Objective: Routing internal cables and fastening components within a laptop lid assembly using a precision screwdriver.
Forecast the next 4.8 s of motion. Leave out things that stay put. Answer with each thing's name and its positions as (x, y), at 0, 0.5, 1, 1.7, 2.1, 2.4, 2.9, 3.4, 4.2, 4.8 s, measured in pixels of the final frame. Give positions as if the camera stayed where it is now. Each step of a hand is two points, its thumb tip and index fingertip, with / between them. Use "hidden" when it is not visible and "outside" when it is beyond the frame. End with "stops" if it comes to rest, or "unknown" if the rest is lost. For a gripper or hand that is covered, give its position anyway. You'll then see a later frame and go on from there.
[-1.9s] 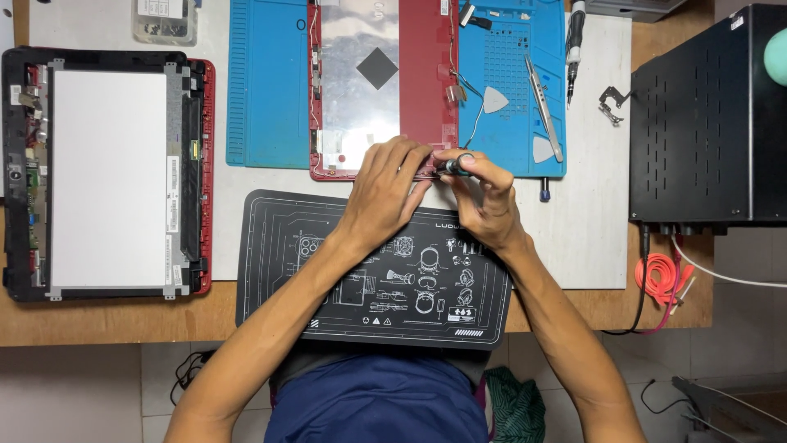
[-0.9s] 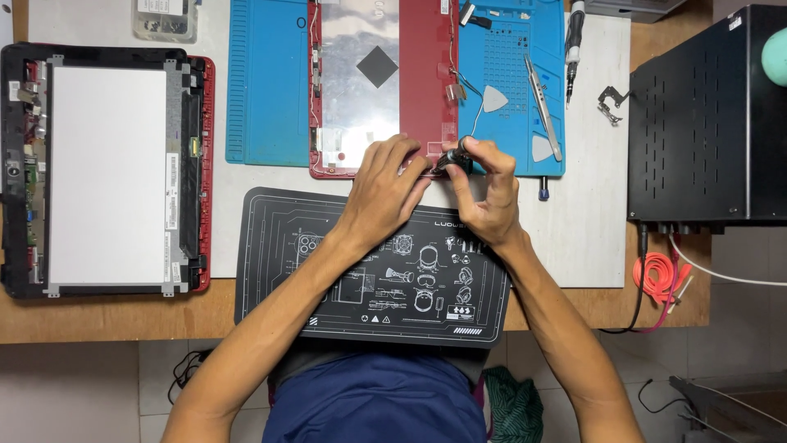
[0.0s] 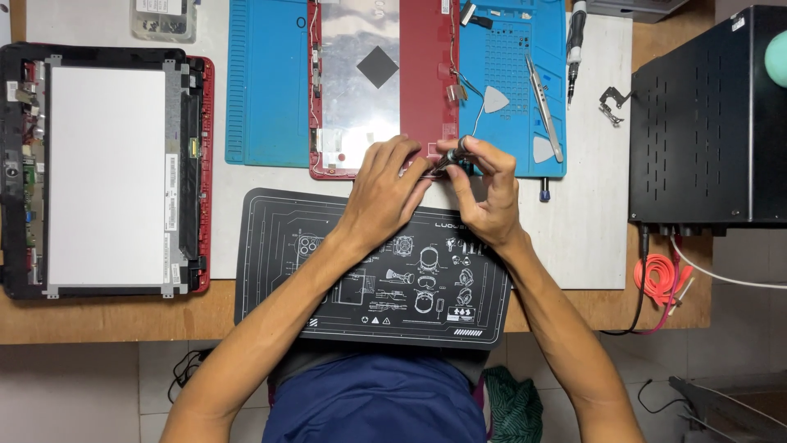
black precision screwdriver: (456, 156) (452, 157) (455, 155) (452, 162) (455, 156) (453, 156) (450, 157) (449, 165) (446, 162) (482, 151)
right hand: (444, 167)/(465, 139) (442, 172)/(468, 148) (440, 169)/(470, 141) (439, 176)/(467, 154) (446, 163)/(466, 140) (446, 167)/(464, 142) (440, 169)/(460, 147) (435, 178)/(461, 161) (429, 180)/(452, 159) (464, 159)/(498, 124)

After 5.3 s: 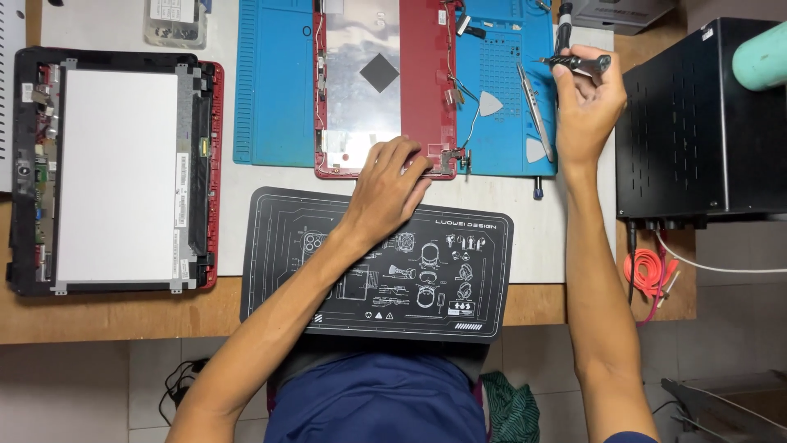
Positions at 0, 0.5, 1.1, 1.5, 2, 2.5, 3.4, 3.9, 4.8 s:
black precision screwdriver: (578, 63) (557, 58) (549, 97) (477, 154) (477, 156) (476, 156) (480, 156) (490, 153) (473, 159)
left hand: (429, 178)/(426, 165) (430, 178)/(426, 164) (432, 177)/(426, 161) (431, 175)/(430, 157) (431, 173)/(426, 168) (429, 171)/(429, 166) (435, 176)/(432, 138) (433, 180)/(433, 159) (428, 178)/(429, 167)
right hand: (560, 65)/(573, 51) (544, 61)/(553, 46) (534, 104)/(544, 83) (466, 162)/(470, 139) (464, 163)/(471, 143) (464, 165)/(469, 147) (468, 165)/(480, 141) (478, 160)/(519, 150) (464, 168)/(486, 154)

